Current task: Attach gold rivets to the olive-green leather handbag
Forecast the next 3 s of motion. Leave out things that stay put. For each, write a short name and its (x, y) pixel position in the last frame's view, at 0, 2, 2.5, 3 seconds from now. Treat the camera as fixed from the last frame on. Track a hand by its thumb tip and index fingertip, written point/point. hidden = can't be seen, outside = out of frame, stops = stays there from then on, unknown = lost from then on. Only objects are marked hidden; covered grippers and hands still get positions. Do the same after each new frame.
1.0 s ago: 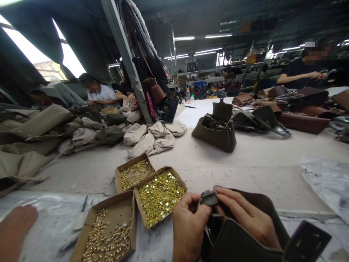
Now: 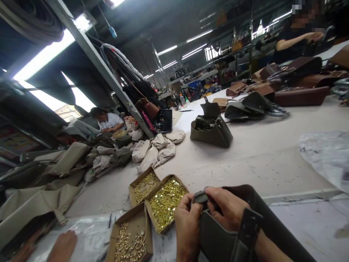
olive-green leather handbag: (240, 229) (246, 231) stops
left hand: (201, 200)/(200, 201) (207, 201)/(203, 200) (209, 201)/(203, 201) (203, 195)/(202, 204)
right hand: (212, 202)/(203, 196) (211, 196)/(205, 197) (214, 200)/(208, 198) (213, 200)/(210, 199)

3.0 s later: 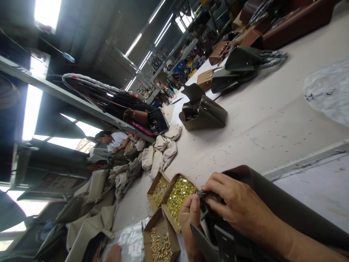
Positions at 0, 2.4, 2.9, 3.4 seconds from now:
olive-green leather handbag: (251, 222) hidden hidden (209, 234)
right hand: (212, 197)/(207, 198) (176, 245)/(176, 250) (166, 253)/(165, 254) (135, 220)/(136, 220)

